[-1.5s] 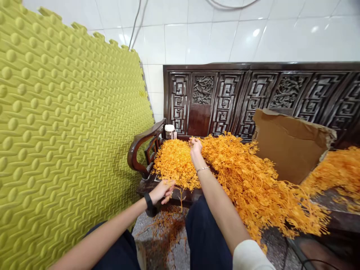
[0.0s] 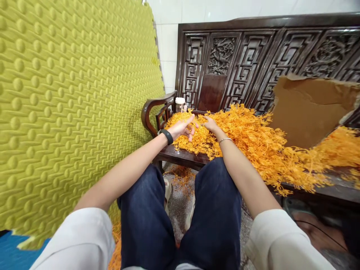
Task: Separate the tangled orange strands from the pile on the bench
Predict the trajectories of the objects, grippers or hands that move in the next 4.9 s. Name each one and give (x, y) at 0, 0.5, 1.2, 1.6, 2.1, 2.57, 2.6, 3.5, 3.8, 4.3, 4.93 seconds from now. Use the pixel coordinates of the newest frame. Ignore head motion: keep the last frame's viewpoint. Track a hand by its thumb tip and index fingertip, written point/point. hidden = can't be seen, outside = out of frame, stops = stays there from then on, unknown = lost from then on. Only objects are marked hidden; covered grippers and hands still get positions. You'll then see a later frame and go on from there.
thin orange plastic stem: (193, 124) (189, 126) (189, 124) (182, 135) (167, 135) (171, 129) (171, 129) (172, 132) (169, 135) (158, 132) (166, 117)
left hand: (195, 115)/(199, 127) (192, 119)/(194, 131) (192, 115)/(195, 127) (187, 129)/(186, 141) (170, 130)/(170, 141) (175, 121)/(177, 132) (174, 121)/(177, 131) (176, 126)/(177, 136) (173, 129)/(173, 138) (161, 129)/(165, 140) (168, 115)/(174, 127)
right hand: (201, 125)/(202, 117) (197, 126)/(197, 121) (196, 129)/(197, 124) (196, 131)/(196, 125) (197, 130)/(198, 125) (191, 128)/(192, 124) (191, 128)/(191, 124) (199, 115)/(191, 106) (216, 157)/(205, 151) (196, 136)/(191, 136) (171, 118)/(170, 121)

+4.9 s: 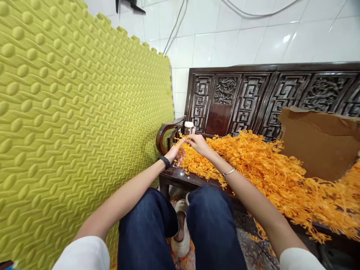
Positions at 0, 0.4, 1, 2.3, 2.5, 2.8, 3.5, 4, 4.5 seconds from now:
thin orange plastic stem: (181, 141) (188, 140) (185, 135) (182, 135) (182, 137) (184, 140) (182, 144) (179, 142) (178, 154)
left hand: (184, 139)/(189, 151) (195, 139)/(194, 141) (190, 136)/(187, 140) (182, 136)/(185, 136) (183, 138)/(185, 138) (186, 140)/(186, 142) (184, 144)/(185, 145) (183, 140)/(185, 143) (178, 153)/(179, 154)
right hand: (186, 141)/(184, 144) (193, 142)/(192, 146) (185, 141)/(184, 143) (186, 140)/(187, 144) (186, 141)/(187, 145) (187, 143)/(189, 148) (186, 146)/(188, 150) (188, 142)/(190, 147) (186, 148)/(189, 150)

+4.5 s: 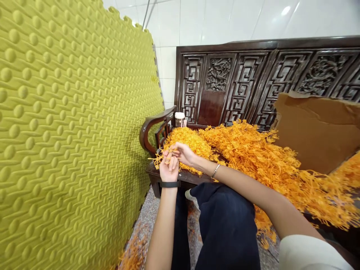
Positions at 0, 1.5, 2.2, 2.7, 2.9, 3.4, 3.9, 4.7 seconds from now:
thin orange plastic stem: (164, 156) (157, 194) (162, 187) (167, 179) (164, 178) (152, 181) (156, 179) (160, 178)
left hand: (165, 154)/(165, 157) (158, 191)/(164, 198) (167, 186)/(167, 193) (160, 180)/(172, 177) (155, 180)/(166, 174) (144, 183)/(152, 170) (159, 188)/(148, 174) (140, 186)/(149, 175)
right hand: (173, 148)/(177, 151) (188, 143)/(184, 135) (163, 193)/(157, 188) (163, 169)/(164, 169) (165, 165)/(164, 160) (164, 174)/(162, 171) (167, 169)/(170, 172) (184, 143)/(187, 146)

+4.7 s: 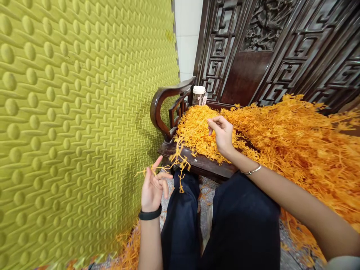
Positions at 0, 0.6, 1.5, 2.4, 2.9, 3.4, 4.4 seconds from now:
thin orange plastic stem: (173, 162) (166, 155) (197, 182) (199, 181) (201, 181) (202, 181) hidden
bushy orange plastic sprig: hidden hidden hidden hidden (327, 80) outside (171, 193)
left hand: (150, 168)/(160, 157) (149, 169)/(150, 165) (193, 182)/(194, 184) (188, 187)/(187, 179) (197, 195)/(199, 189) (197, 193)/(199, 190) (142, 171)/(143, 164)
right hand: (208, 121)/(211, 126) (210, 120)/(213, 125) (204, 121)/(206, 124) (246, 100)/(253, 88) (341, 62)/(351, 61) unknown

